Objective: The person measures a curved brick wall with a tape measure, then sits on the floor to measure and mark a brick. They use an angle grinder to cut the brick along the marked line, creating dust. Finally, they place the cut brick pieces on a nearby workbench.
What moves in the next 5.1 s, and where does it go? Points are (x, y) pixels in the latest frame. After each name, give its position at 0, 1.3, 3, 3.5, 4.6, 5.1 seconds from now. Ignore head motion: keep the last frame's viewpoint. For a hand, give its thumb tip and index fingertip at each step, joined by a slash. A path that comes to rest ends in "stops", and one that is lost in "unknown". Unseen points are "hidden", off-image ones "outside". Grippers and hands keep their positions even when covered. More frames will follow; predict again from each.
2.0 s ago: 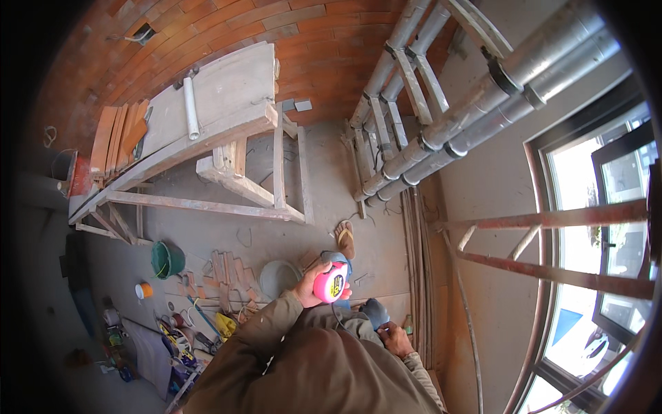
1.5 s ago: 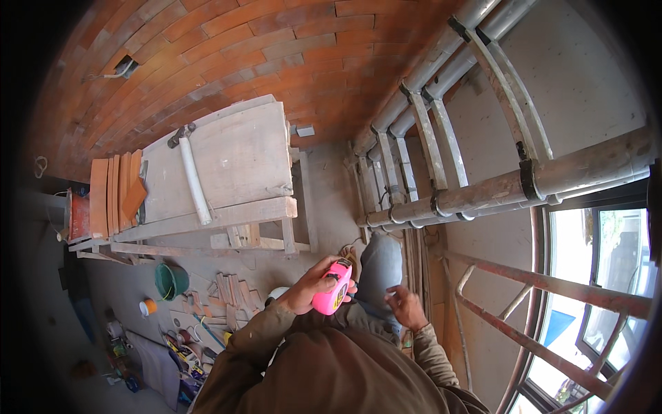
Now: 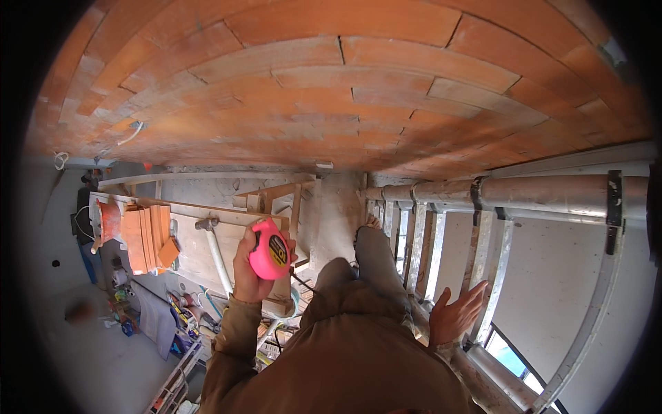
pink tape measure: (269, 250) (280, 166) (482, 152) hidden hidden hidden
left hand: (244, 229)/(270, 220) (288, 153)/(299, 133) (516, 209)/(489, 146) unknown
right hand: (451, 291)/(489, 281) (455, 295)/(486, 286) (439, 214)/(418, 196) unknown

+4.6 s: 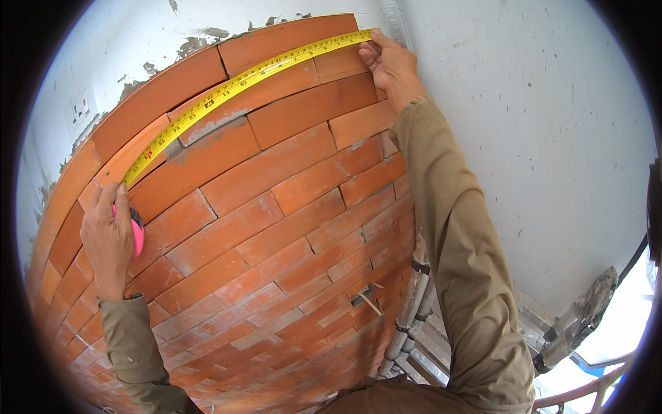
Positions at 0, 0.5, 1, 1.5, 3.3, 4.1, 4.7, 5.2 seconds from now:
pink tape measure: (134, 234) (122, 202) (136, 181) (147, 177) (312, 398) outside outside outside
left hand: (118, 188)/(117, 189) (116, 147)/(111, 158) (135, 124)/(130, 129) (147, 119)/(141, 127) (301, 375)/(303, 365) outside outside outside
right hand: (374, 34)/(374, 37) (360, 30)/(362, 37) (366, 33)/(363, 41) (369, 38)/(366, 45) (500, 287)/(513, 279) (498, 300)/(519, 282) (522, 293)/(548, 270) unknown

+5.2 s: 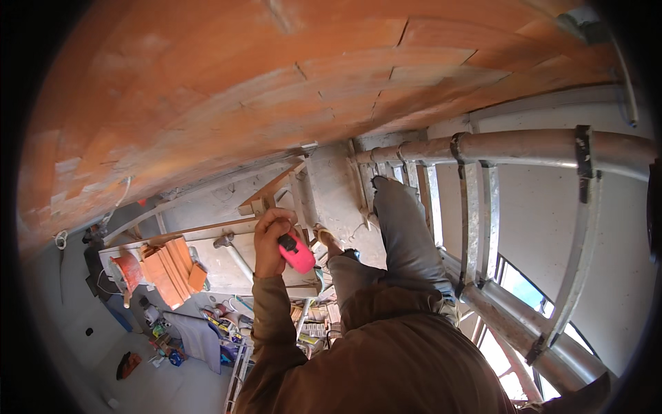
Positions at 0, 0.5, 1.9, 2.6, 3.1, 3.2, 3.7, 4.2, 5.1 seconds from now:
pink tape measure: (296, 252) (275, 278) (335, 323) (346, 361) (352, 372) (349, 371) (354, 369) (370, 352) (392, 342)
left hand: (284, 225)/(290, 216) (268, 253)/(272, 247) (315, 322)/(323, 318) (338, 368)/(336, 359) (344, 376)/(343, 370) (343, 374)/(342, 369) (349, 372)/(347, 367) (359, 354)/(360, 351) (379, 345)/(381, 341)

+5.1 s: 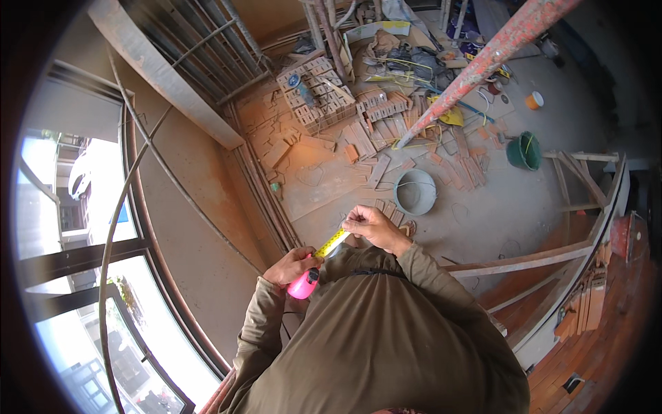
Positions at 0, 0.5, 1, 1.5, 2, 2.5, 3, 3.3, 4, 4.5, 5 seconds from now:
pink tape measure: (304, 283) (316, 262) (317, 252) (319, 255) (320, 288) (309, 294) (287, 282) (278, 279) (276, 220) (283, 188) (283, 196)
left hand: (320, 260)/(320, 264) (327, 224)/(334, 237) (323, 221)/(333, 234) (326, 229)/(334, 232) (335, 276)/(336, 272) (320, 286)/(322, 285) (297, 273)/(301, 273) (291, 272)/(294, 273) (280, 207)/(285, 213) (280, 176)/(285, 180) (279, 183)/(285, 187)
right hand: (345, 225)/(350, 227) (353, 219)/(352, 214) (421, 253)/(422, 256) (416, 253)/(419, 252) (407, 273)/(414, 274) (391, 255)/(400, 261) (362, 228)/(372, 235) (353, 221)/(366, 228) (378, 146)/(382, 147) (392, 95)/(397, 93) (396, 96)/(399, 95)

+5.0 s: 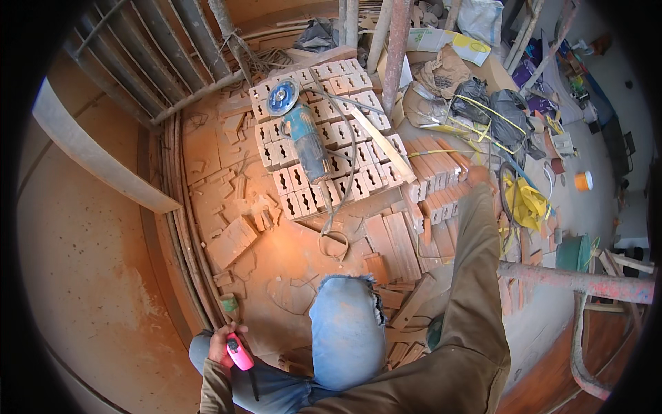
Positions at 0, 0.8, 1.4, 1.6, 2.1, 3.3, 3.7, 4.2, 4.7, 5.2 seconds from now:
pink tape measure: (239, 353) (260, 336) (261, 337) (236, 346) (208, 360) (188, 313) (182, 334) (200, 336) (198, 308) (216, 294)
orange brick slab: (458, 164) (473, 180) (219, 250) (209, 254) (243, 232) (240, 245) stops
black and white marker pen: hidden hidden hidden hidden hidden hidden hidden (389, 115) (335, 135) (235, 214)
left hand: (232, 323)/(243, 331) (254, 305)/(266, 313) (244, 309)/(258, 311) (215, 320)/(229, 322) (185, 336)/(197, 336) (187, 282)/(196, 290) (170, 303)/(181, 312) (187, 306)/(198, 315) (195, 281)/(200, 289) (217, 271)/(219, 281)
right hand: (464, 165)/(464, 163) (508, 182)/(512, 166) (252, 236)/(242, 235) (231, 241)/(226, 240) (270, 214)/(266, 211) (218, 188)/(223, 196) (388, 136)/(397, 133) (384, 128)/(387, 126) (339, 130)/(323, 112) (236, 227)/(227, 218)

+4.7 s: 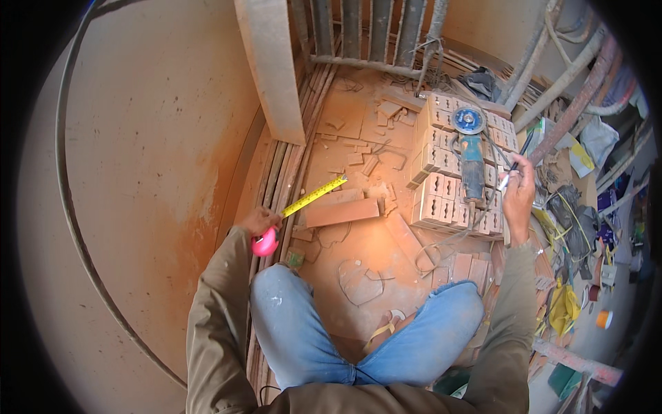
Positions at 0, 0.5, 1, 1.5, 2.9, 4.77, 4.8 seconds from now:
pink tape measure: (265, 242) (288, 241) (287, 245) (295, 240) (300, 243) stops
black and white marker pen: (508, 177) (379, 184) (365, 204) (361, 205) (363, 212) (366, 232) (366, 232)
left hand: (281, 217)/(279, 226) (305, 221)/(298, 231) (306, 226)/(296, 234) (306, 217)/(297, 218) (313, 217)/(296, 220) stops
right hand: (512, 175)/(510, 156) (372, 195)/(368, 182) (352, 213)/(355, 203) (351, 212)/(351, 202) (352, 212)/(354, 203) (358, 224)/(359, 220) (359, 224)/(360, 220)

